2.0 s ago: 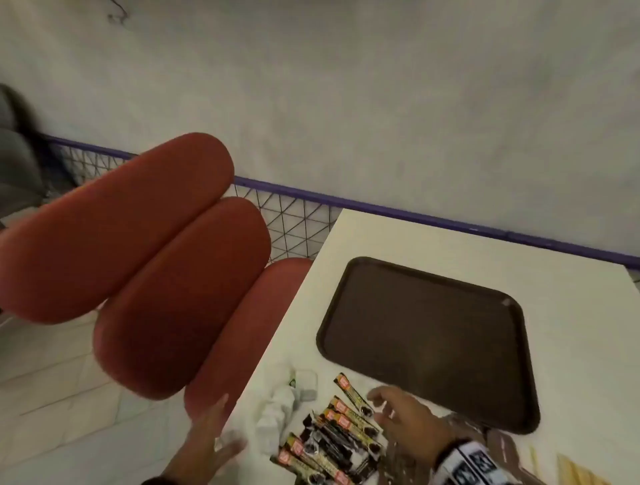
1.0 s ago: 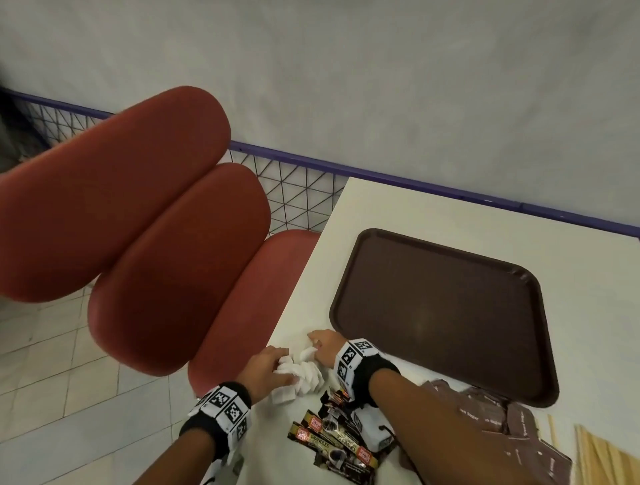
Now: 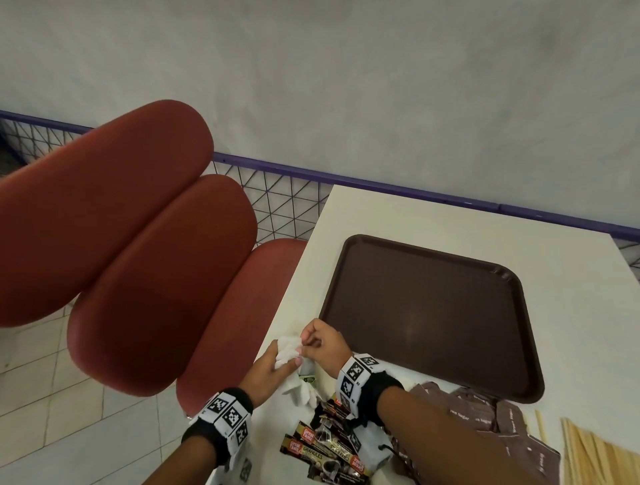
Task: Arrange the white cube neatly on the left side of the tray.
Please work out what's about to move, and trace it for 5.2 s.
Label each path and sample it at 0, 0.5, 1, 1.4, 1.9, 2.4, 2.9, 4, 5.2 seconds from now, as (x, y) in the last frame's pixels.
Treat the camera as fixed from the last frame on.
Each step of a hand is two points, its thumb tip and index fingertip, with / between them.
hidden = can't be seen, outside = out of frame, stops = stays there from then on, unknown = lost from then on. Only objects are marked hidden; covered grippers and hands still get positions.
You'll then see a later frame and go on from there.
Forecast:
bunch of white tea bags: (290, 352) (299, 330) (307, 311) (316, 303) (305, 313) (292, 305) (288, 292) (319, 298) (298, 301)
white tea bag: hidden hidden (346, 307) (352, 300) (380, 284) (371, 247) (359, 244) (357, 239) (357, 239)
left hand: (303, 357)/(297, 343) (314, 333)/(309, 320) (319, 306)/(316, 298) (326, 297)/(325, 289) (314, 305)/(316, 297) (303, 295)/(301, 287) (295, 286)/(296, 286) (327, 293)/(328, 288) (306, 292)/(295, 287)
right hand: (297, 349)/(302, 341) (313, 337)/(317, 328) (360, 302)/(364, 295) (365, 300)/(352, 282) (381, 281)/(374, 275) (378, 254)/(383, 244) (374, 249)/(370, 242) (330, 287)/(335, 281) (364, 259)/(353, 254)

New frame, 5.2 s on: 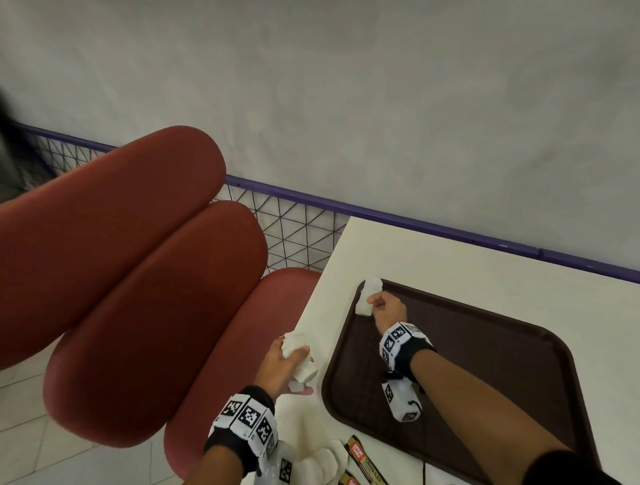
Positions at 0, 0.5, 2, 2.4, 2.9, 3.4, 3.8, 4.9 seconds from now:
bunch of white tea bags: (299, 359) (300, 355) (321, 349) (325, 346) (303, 339) (283, 344) (295, 341) (295, 355)
white tea bag: hidden hidden (350, 357) (351, 355) (372, 311) (364, 307) stops
left hand: (309, 351)/(298, 340) (303, 357)/(309, 349) (333, 350)/(332, 339) (340, 341)/(341, 336) (315, 339)/(311, 325) (292, 343)/(291, 330) (305, 339)/(304, 331) (300, 361)/(310, 350)
right hand: (379, 309)/(366, 302) (371, 307)/(366, 293) (354, 364)/(351, 353) (356, 360)/(347, 346) (380, 320)/(374, 310) (365, 319)/(366, 304) (355, 323)/(349, 314) (389, 330)/(376, 319)

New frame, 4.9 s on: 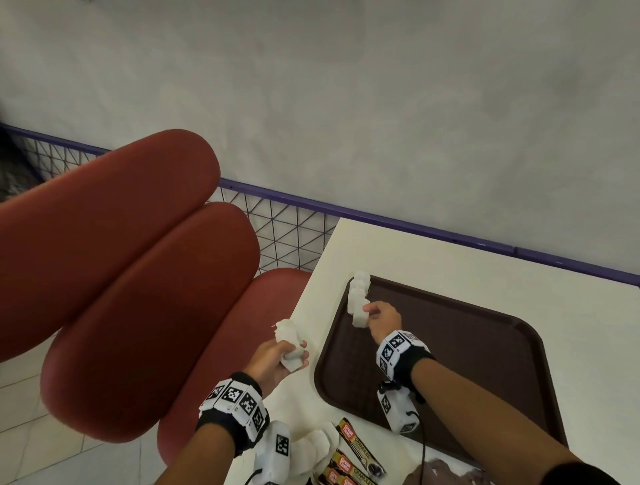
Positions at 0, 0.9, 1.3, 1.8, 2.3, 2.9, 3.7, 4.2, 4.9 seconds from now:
bunch of white tea bags: (290, 344) (293, 339) (300, 344) (298, 346) (282, 346) (283, 345) (312, 352) (296, 348) (284, 349)
white tea bag: hidden hidden hidden (330, 331) (351, 320) stops
white tea bag: hidden hidden hidden hidden hidden hidden (326, 337) (365, 325) (345, 332)
left hand: (295, 349)/(304, 339) (307, 338)/(306, 331) (316, 342)/(315, 334) (310, 338)/(313, 335) (291, 342)/(294, 340) (290, 345)/(291, 344) (319, 344)/(323, 343) (301, 354)/(304, 340) (286, 349)/(285, 346)
right hand: (378, 321)/(365, 311) (344, 321)/(341, 317) (327, 341)/(319, 337) (344, 338)/(337, 329) (368, 330)/(359, 321) (357, 328)/(355, 318) (337, 345)/(331, 335) (369, 337)/(367, 323) (343, 337)/(346, 322)

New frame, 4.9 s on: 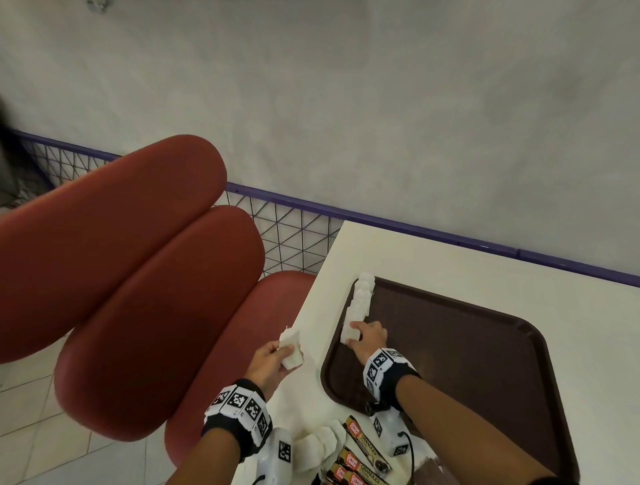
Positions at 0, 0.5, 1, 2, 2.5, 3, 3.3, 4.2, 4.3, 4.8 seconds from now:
bunch of white tea bags: (291, 348) (310, 346) (319, 350) (298, 338) (298, 345) (318, 345) (348, 330) (344, 355) stops
white tea bag: hidden hidden hidden (354, 337) (348, 341) (345, 347) (345, 347) hidden hidden hidden
left hand: (293, 348)/(293, 346) (313, 340)/(313, 337) (321, 339)/(322, 338) (301, 338)/(301, 339) (297, 344)/(300, 347) (314, 343)/(314, 341) (313, 345)/(311, 338) (303, 429)/(305, 410) (309, 441)/(311, 420) (309, 454)/(313, 421)
right hand: (348, 338)/(351, 322) (326, 340)/(332, 341) (333, 361)/(331, 338) (361, 341)/(367, 332) (359, 348)/(348, 346) (341, 344)/(330, 344) (357, 335)/(349, 330) (352, 356)/(350, 349) (344, 370)/(340, 368) (317, 443)/(324, 414)

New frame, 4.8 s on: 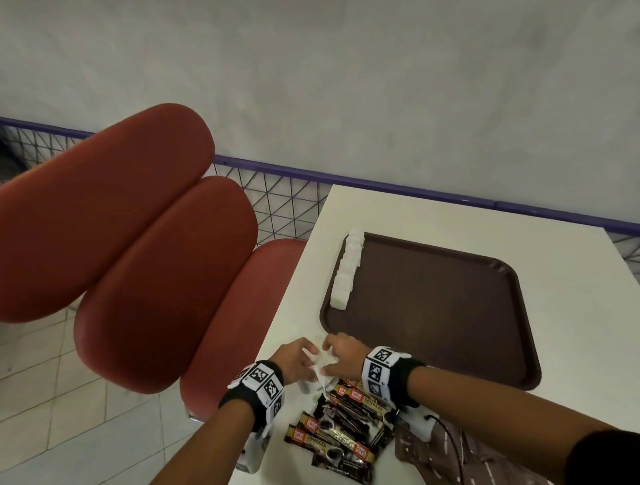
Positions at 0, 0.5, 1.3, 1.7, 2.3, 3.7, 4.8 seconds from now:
small bunch of white tea bags: (320, 367) (322, 364) (320, 324) (317, 319) (318, 317) (309, 314) (284, 326)
left hand: (314, 379)/(315, 353) (323, 370)/(313, 344) (319, 327)/(318, 327) (321, 319)/(323, 315) (324, 316)/(324, 313) (316, 313)/(317, 310) (284, 331)/(281, 321)
right hand: (321, 369)/(325, 348) (334, 354)/(319, 348) (328, 314)/(338, 303) (326, 324)/(326, 313) (331, 327)/(334, 314) (321, 317)/(321, 311) (347, 313)/(337, 302)

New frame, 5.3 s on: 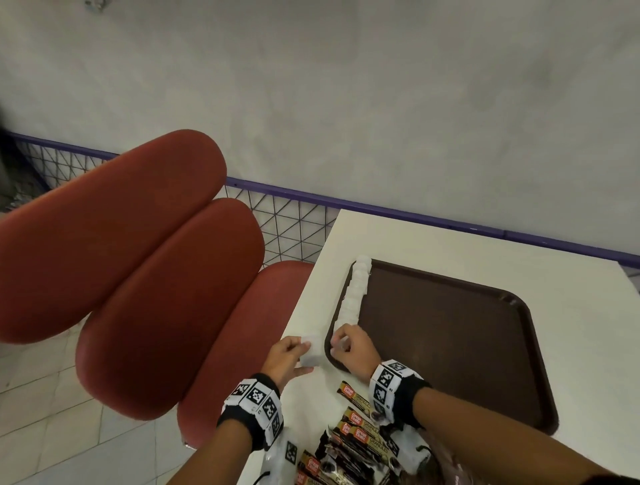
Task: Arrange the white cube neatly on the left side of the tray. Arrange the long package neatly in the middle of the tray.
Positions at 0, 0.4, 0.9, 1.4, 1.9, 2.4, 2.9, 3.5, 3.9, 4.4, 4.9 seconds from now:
small bunch of white tea bags: (311, 351) (344, 345) stops
bunch of long coffee sachets: (354, 442) (354, 442) (354, 442) (352, 454) (340, 436) (334, 430) (333, 425) (367, 365) (384, 379) (395, 359) (428, 352)
dark long sachets: hidden hidden hidden hidden hidden hidden hidden hidden hidden (384, 415) (357, 377)
left hand: (309, 345)/(308, 347) (322, 344)/(321, 340) (296, 386)/(299, 383) (319, 474)/(320, 407) (313, 484)/(318, 406) (321, 466)/(322, 400) (314, 459)/(327, 410) (338, 368)/(346, 340) (377, 362)/(386, 350) (397, 414)/(399, 385) (358, 395)/(357, 393)
right hand: (334, 350)/(333, 344) (352, 349)/(344, 348) (357, 346)/(345, 345) (381, 441)/(371, 416) (367, 458)/(367, 427) (340, 448)/(350, 382) (349, 426)/(347, 397) (366, 398)/(365, 372) (371, 397)/(373, 369) (387, 360)/(395, 333) (414, 359)/(426, 338)

